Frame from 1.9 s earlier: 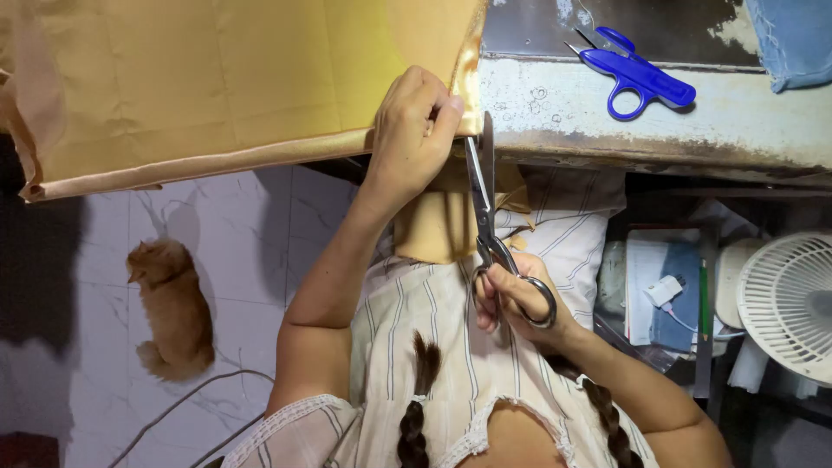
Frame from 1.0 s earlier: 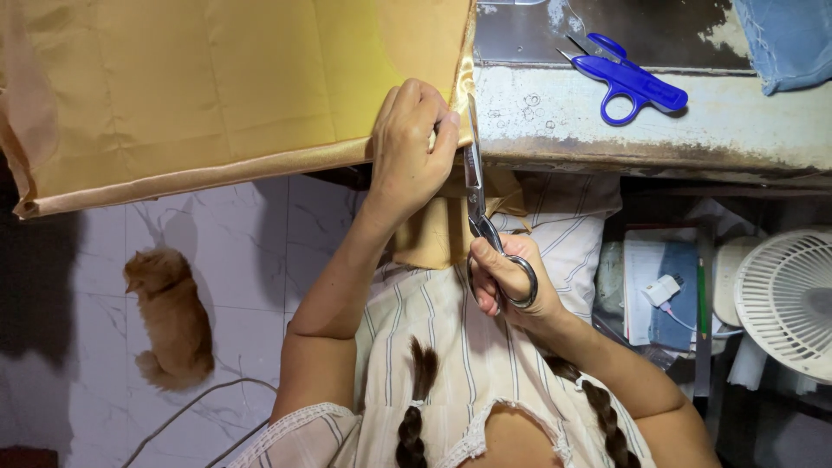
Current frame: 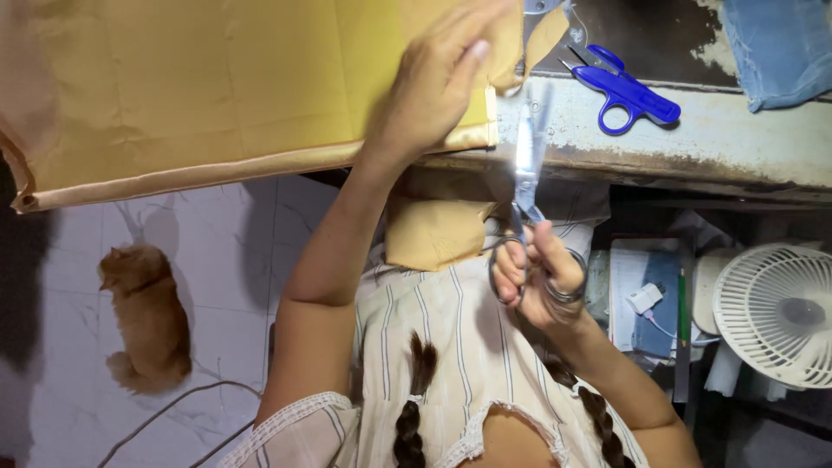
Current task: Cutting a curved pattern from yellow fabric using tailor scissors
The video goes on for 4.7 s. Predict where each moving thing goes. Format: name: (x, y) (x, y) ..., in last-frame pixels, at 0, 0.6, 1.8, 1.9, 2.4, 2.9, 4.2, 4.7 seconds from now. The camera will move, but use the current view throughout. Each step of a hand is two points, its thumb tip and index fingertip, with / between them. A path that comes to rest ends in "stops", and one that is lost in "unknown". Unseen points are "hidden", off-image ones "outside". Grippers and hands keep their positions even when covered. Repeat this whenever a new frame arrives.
metal tailor scissors: (526, 202) (560, 239) (549, 228) (548, 228) (544, 231) (530, 233) (520, 256) (522, 272)
yellow fabric panel with gold satin backing: (254, 88) (274, 128) (303, 157) (300, 158) (298, 159) (300, 158) (311, 155) (315, 154)
left hand: (479, 43)/(507, 4) (406, 197)/(401, 193) (453, 219)/(441, 194) (452, 217)/(439, 190) (455, 221)/(457, 222) (461, 218)/(464, 204) (460, 213)/(441, 196) (464, 213)/(444, 193)
right hand: (544, 223)/(520, 264) (562, 280)/(587, 293) (560, 273)/(611, 232) (558, 273)/(609, 230) (558, 275)/(606, 244) (538, 276)/(585, 249) (503, 287)/(522, 293) (499, 289)/(513, 297)

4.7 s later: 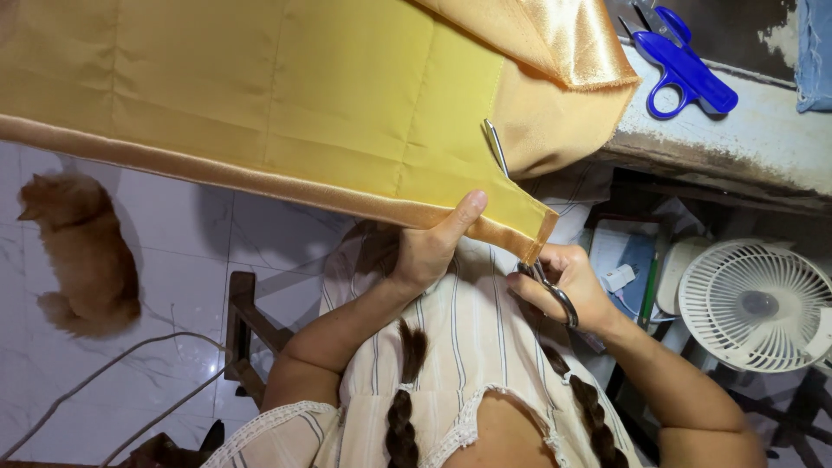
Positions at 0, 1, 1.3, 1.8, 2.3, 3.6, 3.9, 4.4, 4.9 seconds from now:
metal tailor scissors: (536, 260) (518, 263) (521, 265) (521, 259) (507, 252) (493, 264) (496, 265) (495, 266) (489, 272)
yellow fabric panel with gold satin backing: (318, 101) (306, 89) (307, 92) (288, 71) hidden (297, 70) stops
left hand: (492, 194)/(469, 167) (424, 185)/(377, 159) (435, 199)/(415, 176) (426, 24)/outside unknown
right hand: (508, 276)/(522, 285) (487, 279)/(496, 290) (487, 277)/(507, 296) (494, 266)/(512, 295) (477, 262)/(497, 294) (451, 252)/(457, 283) (455, 252)/(462, 288) (458, 251)/(459, 287) (444, 251)/(451, 281)

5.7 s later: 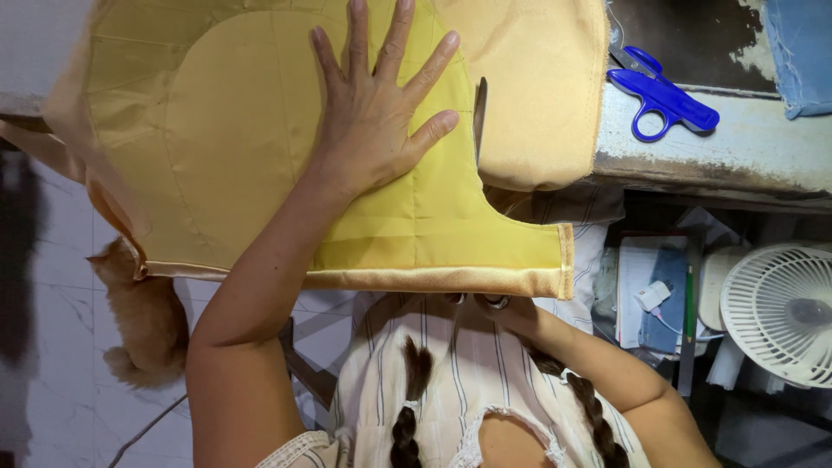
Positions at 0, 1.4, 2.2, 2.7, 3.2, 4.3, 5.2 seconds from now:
metal tailor scissors: (480, 117) (476, 208) (489, 193) (509, 173) (498, 171) (489, 174) (497, 153)
yellow fabric panel with gold satin backing: (318, 140) (309, 144) (307, 140) (293, 121) (296, 119) (293, 117) (284, 114)
left hand: (457, 115)/(454, 37) (454, 154)/(460, 69) (452, 158)/(450, 67) (454, 165)/(450, 69) (454, 170)/(451, 72) (430, 141)/(407, 53) (414, 117)/(362, 28)
right hand: (476, 294)/(470, 283) (464, 253)/(478, 265) (474, 240)/(495, 254) (498, 217)/(501, 220) (485, 211)/(507, 222) (478, 217)/(500, 234) (495, 204)/(516, 213)

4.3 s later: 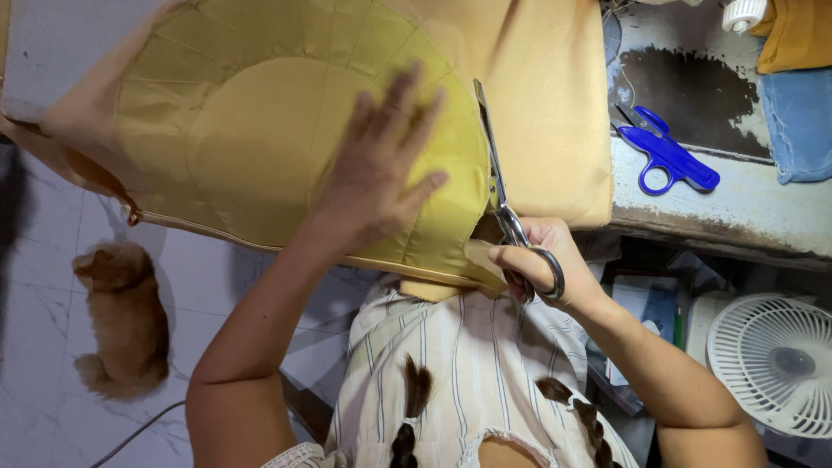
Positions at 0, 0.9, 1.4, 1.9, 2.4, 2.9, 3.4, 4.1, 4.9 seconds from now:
metal tailor scissors: (504, 211) (513, 191) (512, 189) (510, 190) (497, 170) (493, 164) (482, 154) (473, 137) (473, 105)
yellow fabric panel with gold satin backing: (322, 143) (312, 139) (309, 138) (307, 138) (306, 135) (300, 135) (298, 136) (300, 135) (291, 133)
left hand: (450, 175)/(437, 93) (435, 151)/(396, 67) (435, 151)/(395, 66) (435, 152)/(395, 67) (435, 152)/(394, 66) (430, 150)/(390, 65) stops
right hand: (491, 251)/(512, 268) (509, 240)/(528, 249) (509, 236)/(536, 245) (510, 233)/(539, 243) (494, 216)/(522, 222) (495, 210)/(525, 215) (481, 198)/(514, 206) (482, 183)/(509, 189) (491, 151)/(504, 161)

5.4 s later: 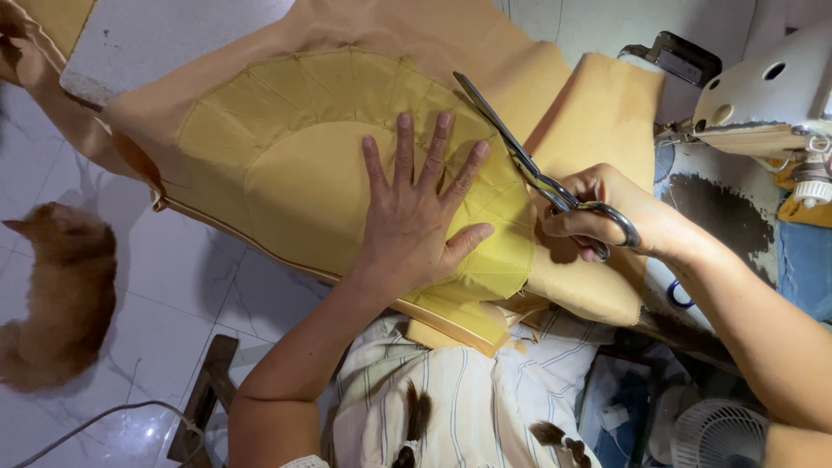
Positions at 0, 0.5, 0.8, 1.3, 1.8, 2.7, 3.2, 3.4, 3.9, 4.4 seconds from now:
metal tailor scissors: (543, 183) (540, 184) (534, 175) (554, 217) (588, 322) (580, 397) (570, 362) (574, 348) (575, 344) (559, 340)
yellow fabric panel with gold satin backing: (370, 179) (368, 181) (381, 176) (396, 166) (466, 193) (473, 227) (466, 230) (467, 228) stops
left hand: (496, 229)/(486, 144) (496, 231)/(487, 145) (493, 232)/(489, 146) (474, 167)/(428, 78) (538, 261)/(568, 219) (529, 323)/(571, 258) (537, 317)/(585, 267) stops
right hand: (551, 229)/(550, 236) (546, 226)/(553, 233) (539, 219)/(577, 218) (551, 260)/(572, 276) (559, 362)/(574, 386) (562, 448)/outside (544, 394)/(542, 416) (550, 375)/(542, 409) (553, 372)/(545, 404) (530, 372)/(539, 393)

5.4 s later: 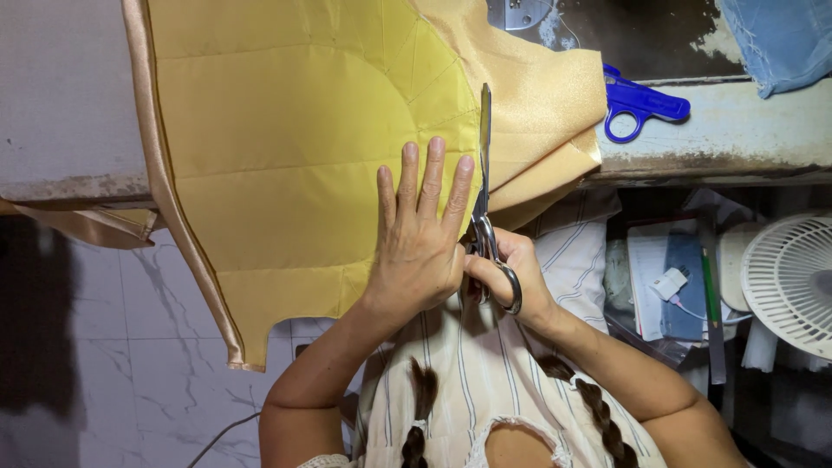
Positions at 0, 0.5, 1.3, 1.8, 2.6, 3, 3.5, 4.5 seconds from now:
metal tailor scissors: (482, 214) (486, 212) (487, 194) (484, 229) (480, 213) (482, 217) (485, 197) (487, 207)
yellow fabric panel with gold satin backing: (331, 162) (332, 160) (335, 158) (329, 161) (311, 167) (311, 167) (320, 167) (326, 159)
left hand: (446, 240)/(471, 160) (447, 240)/(472, 160) (447, 242)/(472, 162) (409, 259)/(445, 189) (461, 238)/(457, 151) (467, 243)/(459, 152) (451, 239)/(469, 166) (451, 235)/(473, 143)
right hand: (459, 257)/(469, 269) (466, 257)/(478, 275) (462, 243)/(474, 254) (466, 276)/(479, 291) (463, 252)/(475, 273) (465, 253)/(485, 277) (464, 233)/(474, 255) (470, 241)/(479, 271)

